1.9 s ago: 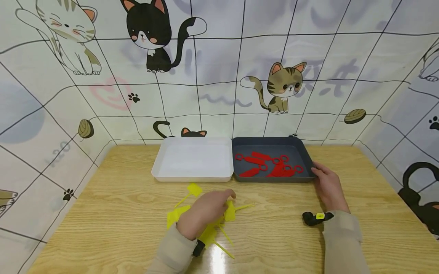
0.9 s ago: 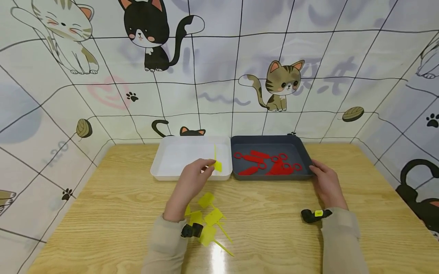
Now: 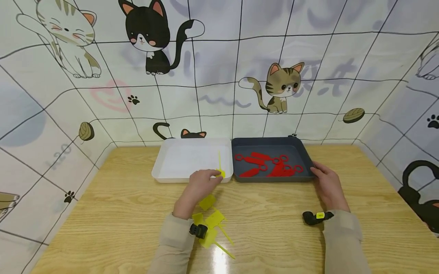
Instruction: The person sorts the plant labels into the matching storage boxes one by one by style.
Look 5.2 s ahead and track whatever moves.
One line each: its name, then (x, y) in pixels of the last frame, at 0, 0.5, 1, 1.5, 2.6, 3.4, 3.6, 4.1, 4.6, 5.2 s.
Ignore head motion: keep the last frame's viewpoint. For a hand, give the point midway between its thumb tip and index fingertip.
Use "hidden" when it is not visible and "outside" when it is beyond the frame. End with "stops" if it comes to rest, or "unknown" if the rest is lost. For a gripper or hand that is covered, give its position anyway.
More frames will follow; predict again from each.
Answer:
left hand: (224, 176) (225, 178) (227, 181) (226, 181) (204, 174) (197, 192) (198, 194) (197, 195) (197, 196) (194, 198)

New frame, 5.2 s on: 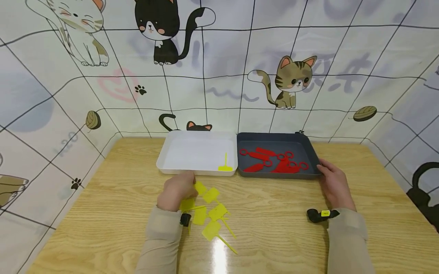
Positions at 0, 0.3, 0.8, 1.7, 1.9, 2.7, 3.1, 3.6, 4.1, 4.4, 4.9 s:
yellow T-shaped plant label: (200, 187) (202, 188) (203, 189) (203, 188) (203, 188) (202, 187) (200, 185) (199, 185) (198, 183) (200, 182) (209, 151)
left hand: (198, 190) (200, 191) (203, 191) (202, 188) (202, 188) (190, 191) (190, 191) (179, 199) (180, 199) (182, 198) (198, 173)

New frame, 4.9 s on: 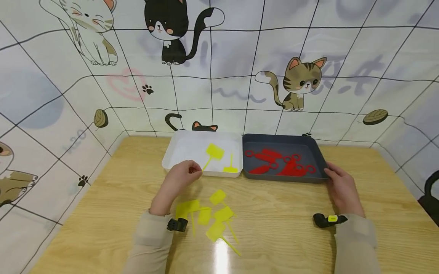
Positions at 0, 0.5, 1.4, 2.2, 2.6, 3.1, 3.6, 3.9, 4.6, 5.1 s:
yellow T-shaped plant label: (215, 152) (226, 140) (233, 147) (233, 149) stops
yellow T-shaped plant label: (181, 212) (181, 212) (181, 212) (181, 212) (181, 212) (181, 212) (181, 212) (181, 212) (181, 212) (179, 222)
left hand: (203, 174) (219, 163) (225, 169) (226, 170) (229, 164) (231, 153) (214, 175) (209, 192) (207, 208) (205, 204)

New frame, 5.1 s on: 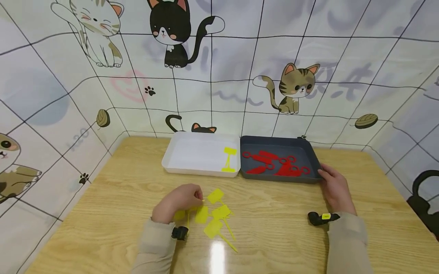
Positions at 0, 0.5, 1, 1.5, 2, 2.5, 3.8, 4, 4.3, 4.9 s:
yellow T-shaped plant label: (179, 215) (184, 221) (199, 222) (210, 207) (216, 189) (219, 167) (219, 155) (219, 154) (220, 153) (223, 149)
left hand: (204, 202) (200, 198) (204, 199) (204, 190) (203, 179) (204, 167) (221, 160) (221, 162) (223, 162) (222, 168)

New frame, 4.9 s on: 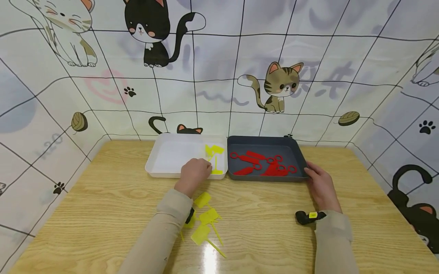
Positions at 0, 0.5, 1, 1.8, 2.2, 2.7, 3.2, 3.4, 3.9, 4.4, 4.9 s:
left hand: (209, 170) (211, 172) (216, 166) (219, 169) (212, 171) (201, 187) (201, 202) (203, 204) (205, 202) (205, 201) (201, 204)

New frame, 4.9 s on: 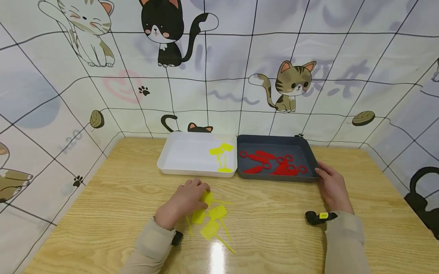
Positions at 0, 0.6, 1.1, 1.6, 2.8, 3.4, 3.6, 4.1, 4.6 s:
yellow T-shaped plant label: (208, 198) (206, 199) (206, 199) (205, 199) (203, 194) (206, 175) (208, 168) (208, 161) (209, 161)
left hand: (211, 200) (209, 201) (208, 201) (207, 200) (206, 193) (208, 172) (209, 165) (209, 159) (212, 160)

